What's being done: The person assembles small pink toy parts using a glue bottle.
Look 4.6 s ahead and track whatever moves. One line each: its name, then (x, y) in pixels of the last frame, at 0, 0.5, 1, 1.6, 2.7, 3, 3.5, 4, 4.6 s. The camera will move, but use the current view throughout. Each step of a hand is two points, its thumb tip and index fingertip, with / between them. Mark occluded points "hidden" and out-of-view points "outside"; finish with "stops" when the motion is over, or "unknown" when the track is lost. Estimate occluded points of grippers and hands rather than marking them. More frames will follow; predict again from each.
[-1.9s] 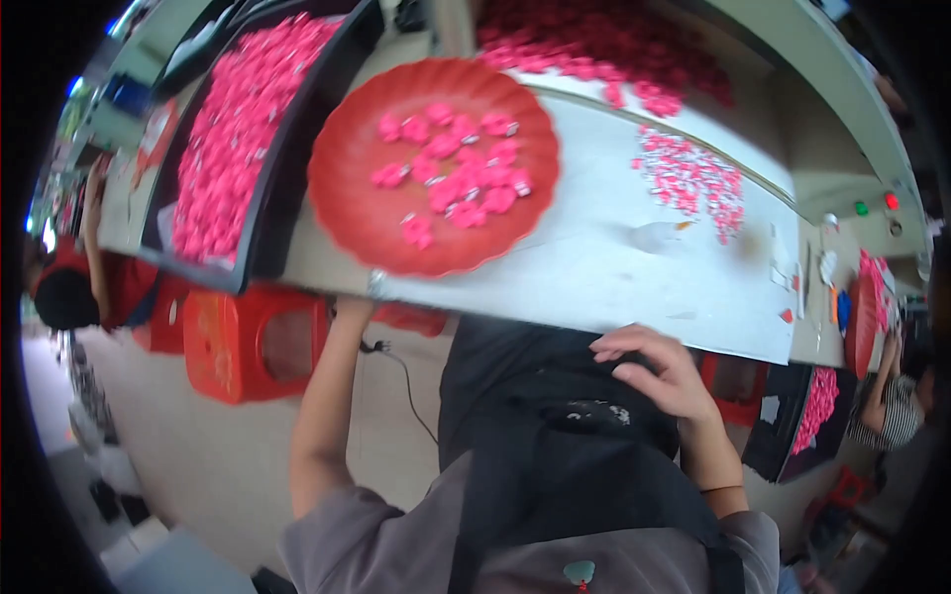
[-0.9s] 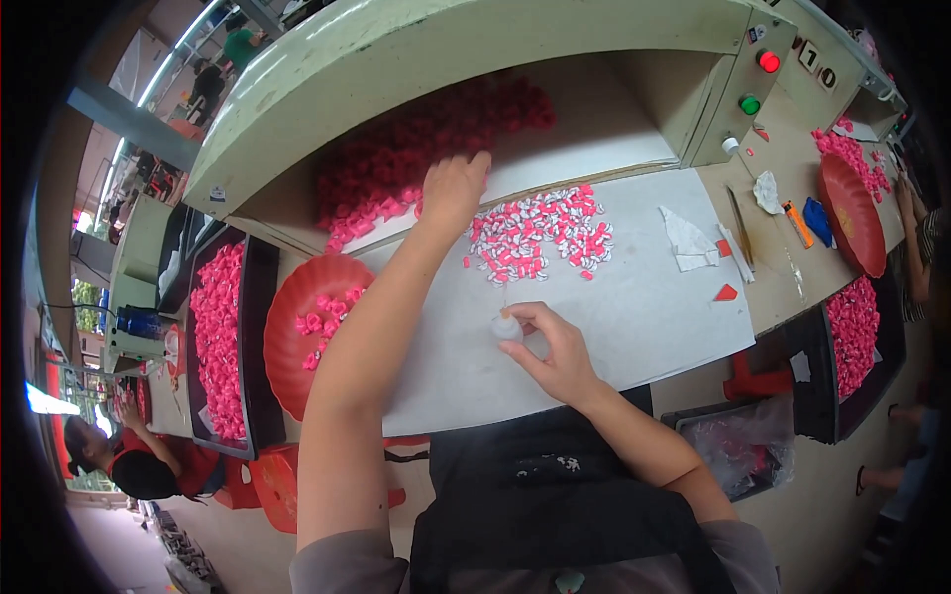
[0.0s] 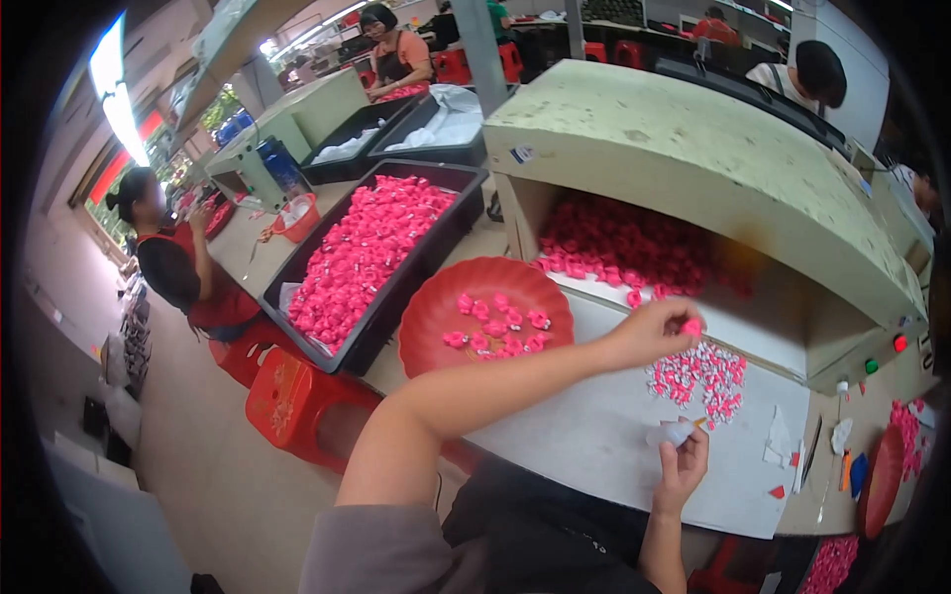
translucent glue bottle with orange nozzle: (676, 432) (676, 442) (726, 446) (677, 484) (659, 488) (664, 486) (658, 486) (714, 463) (717, 434)
pink plastic toy body: (692, 327) (622, 425) (618, 424) (618, 451) (618, 451) (619, 452) (619, 454) (610, 442) (608, 437)
left hand: (695, 343)/(696, 335) (616, 424)/(633, 409) (618, 441)/(631, 411) (619, 467)/(630, 442) (618, 464)/(629, 442) (619, 468)/(630, 444) (619, 470)/(631, 446) (611, 459)/(624, 435) (609, 453)/(619, 430)
right hand: (661, 447)/(679, 425) (674, 447)/(689, 425) (731, 466)/(737, 452) (641, 507)/(687, 490) (623, 509)/(666, 493) (629, 507)/(674, 494) (622, 507)/(667, 492) (693, 482)/(730, 466) (708, 438)/(717, 427)

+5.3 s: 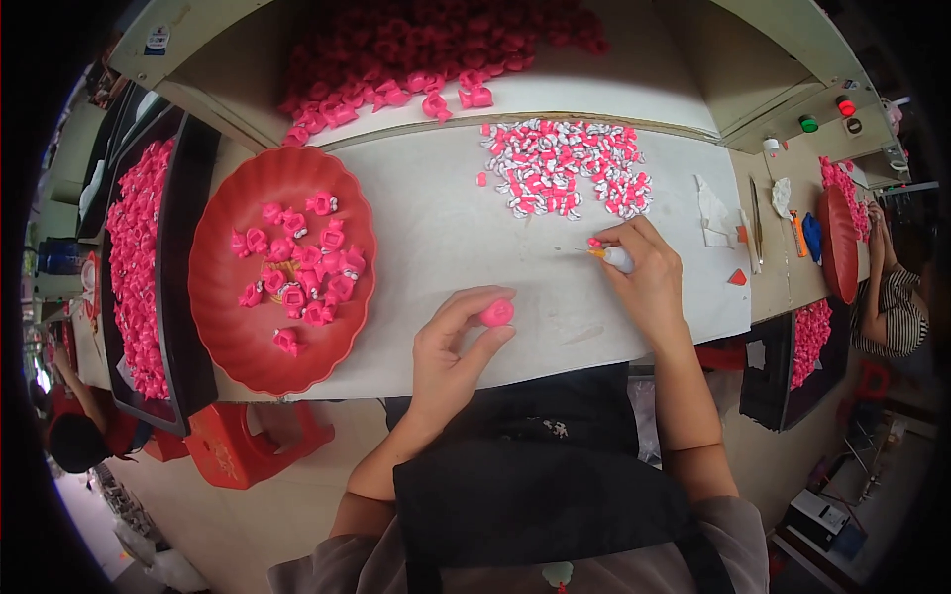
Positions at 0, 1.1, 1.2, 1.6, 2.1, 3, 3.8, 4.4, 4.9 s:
translucent glue bottle with orange nozzle: (617, 258) (599, 302) (620, 294) (604, 324) (648, 320) (594, 352) (526, 421) (447, 448) (410, 473)
pink plastic toy body: (496, 312) (519, 316) (491, 297) (479, 303) (510, 321) (532, 333) (492, 394) (455, 409) (405, 433)
small pink and white toy eye piece: (594, 242) (582, 305) (580, 312) (579, 309) (595, 307) (533, 324) hidden hidden hidden
left hand: (508, 331)/(506, 299) (528, 335)/(527, 304) (504, 315)/(499, 284) (491, 322)/(487, 290) (519, 343)/(520, 308) (541, 350)/(544, 321) (488, 411)/(511, 392) (458, 438)/(480, 424) (382, 459)/(404, 452)
right hand: (606, 258)/(612, 242) (546, 315)/(549, 304) (566, 291)/(569, 283) (591, 323)/(591, 307) (600, 316)/(596, 301) (549, 343)/(542, 320) (500, 408)/(486, 375) (440, 412)/(446, 386) (417, 441)/(417, 418)

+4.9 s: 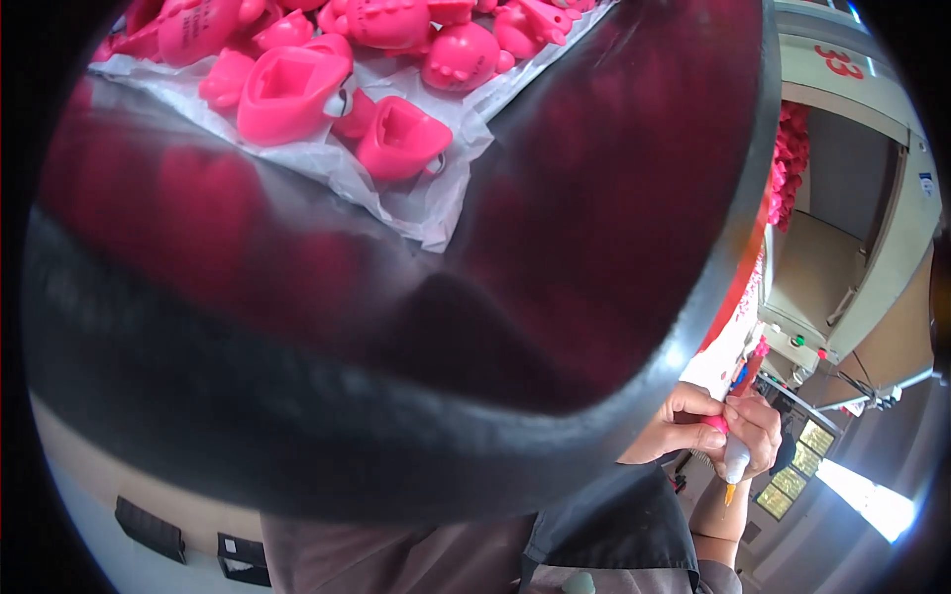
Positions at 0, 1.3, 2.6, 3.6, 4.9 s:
translucent glue bottle with orange nozzle: (736, 457) (729, 424) (719, 406) (726, 394) (704, 369)
pink plastic toy body: (715, 426) (712, 406) (711, 401) (734, 378) hidden
small pink and white toy eye piece: hidden (716, 401) (706, 408) (738, 377) hidden
left hand: (718, 448)/(718, 442) (711, 421)/(715, 401) (698, 412)/(716, 404) (723, 376)/(750, 367) (761, 222)/(761, 212)
right hand: (701, 432)/(728, 416) (694, 418)/(729, 389) (705, 414)/(726, 381) (714, 405)/(731, 355) (697, 362)/(714, 348)

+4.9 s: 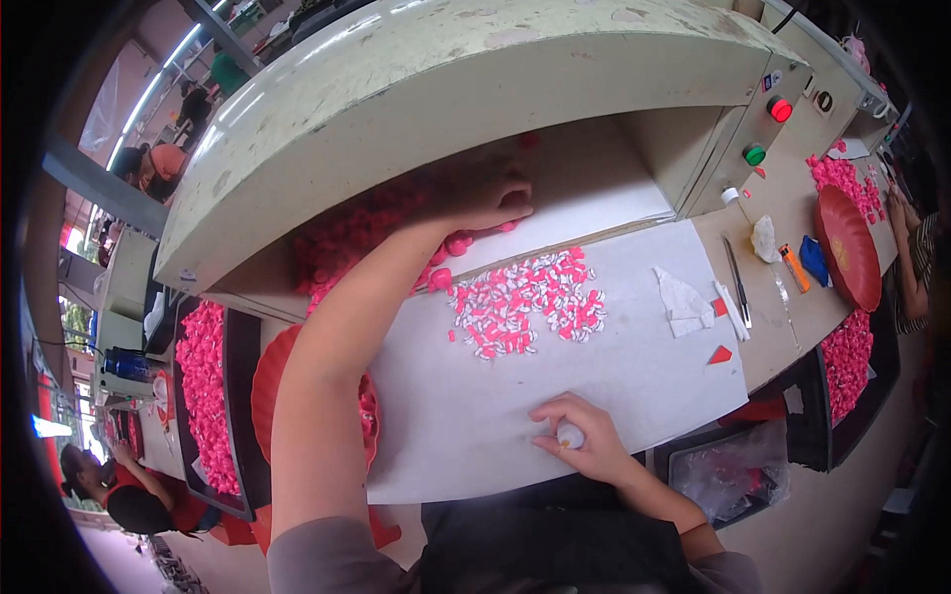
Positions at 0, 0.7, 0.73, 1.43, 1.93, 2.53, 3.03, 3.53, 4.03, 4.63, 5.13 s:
translucent glue bottle with orange nozzle: (569, 435) (574, 424) (578, 422) (632, 429) (567, 515) (562, 517) (561, 521) (554, 518) (584, 497) (556, 332) (554, 416)
left hand: (523, 210)/(519, 199) (512, 162)/(518, 154) (509, 179)/(519, 174) (501, 470)/(505, 442) (510, 482)/(500, 454) (511, 475)/(502, 450) (513, 475)/(506, 452) (514, 476)/(507, 453) (503, 468)/(496, 444) (490, 464)/(482, 439) (499, 468)/(489, 442)
right hand: (535, 443)/(535, 417) (556, 434)/(564, 402) (561, 432)/(568, 402) (618, 450)/(642, 415) (537, 540)/(579, 505) (536, 532)/(561, 514) (534, 537)/(563, 515) (528, 535)/(557, 514) (555, 514)/(595, 479) (552, 336)/(549, 323) (521, 423)/(522, 411)

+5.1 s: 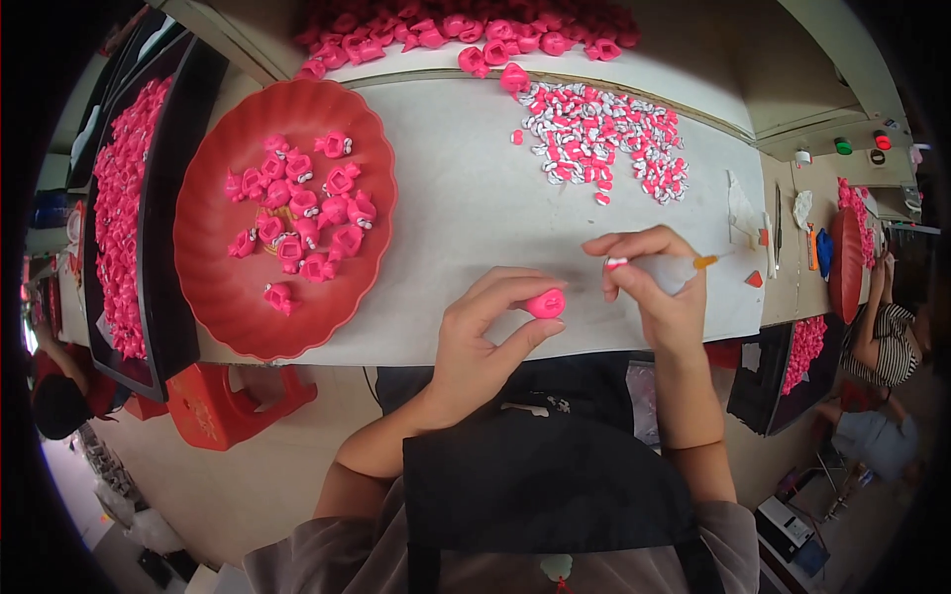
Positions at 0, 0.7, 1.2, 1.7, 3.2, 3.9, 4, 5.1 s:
translucent glue bottle with orange nozzle: (664, 272) (634, 314) (630, 358) (629, 368) (626, 345) (622, 346) (622, 349) (645, 330)
pink plastic toy body: (545, 303) (562, 318) (570, 326) (582, 338) (574, 326) (569, 326) (569, 329) (576, 322)
small pink and white toy eye piece: (615, 263) (577, 315) (572, 316) hidden hidden hidden hidden (588, 335)
left hand: (557, 325)/(556, 285) (567, 335)/(570, 301) (575, 343)/(585, 315) (585, 351)/(594, 334) (580, 337)/(595, 325) (573, 337)/(592, 324) (575, 340)/(592, 326) (577, 339)/(588, 314)
right hand: (614, 269)/(617, 253) (574, 330)/(580, 311) (577, 342)/(581, 314) (592, 344)/(586, 316) (579, 344)/(577, 314) (576, 348)/(575, 318) (576, 349)/(574, 319) (600, 343)/(607, 290)

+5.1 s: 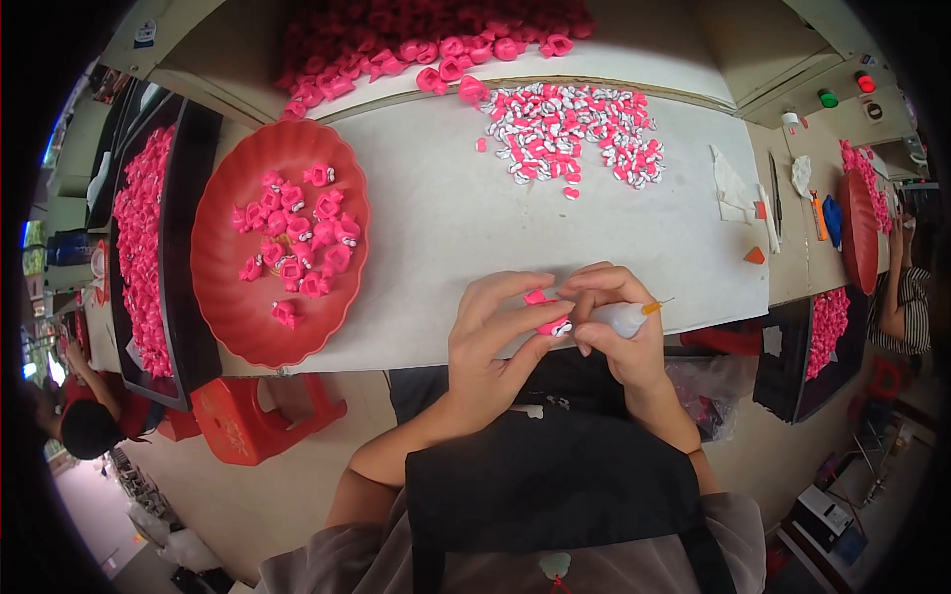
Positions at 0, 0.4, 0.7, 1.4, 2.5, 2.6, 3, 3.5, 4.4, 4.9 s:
translucent glue bottle with orange nozzle: (620, 318) (621, 335) (603, 343) (641, 310) (691, 346) (664, 375) (637, 381) (631, 386) (627, 386) (714, 263)
pink plastic toy body: (556, 46) (556, 46) (556, 46) (556, 46) (531, 306) (534, 311) (536, 312) (537, 310) (542, 314) (500, 288)
left hand: (552, 333)/(557, 307) (562, 345)/(564, 312) (557, 336)/(571, 312) (516, 108)/(514, 70) (539, 330)/(544, 286) (542, 334)/(546, 292) (544, 334)/(548, 292) (545, 326)/(547, 288) (552, 335)/(555, 294) (512, 311)/(511, 271)
right hand: (574, 335)/(576, 282) (566, 348)/(572, 296) (549, 343)/(552, 302) (593, 305)/(607, 269) (655, 385)/(707, 323) (620, 408)/(693, 356) (587, 416)/(653, 372) (582, 413)/(643, 377) (581, 418)/(640, 377) (676, 273)/(707, 233)

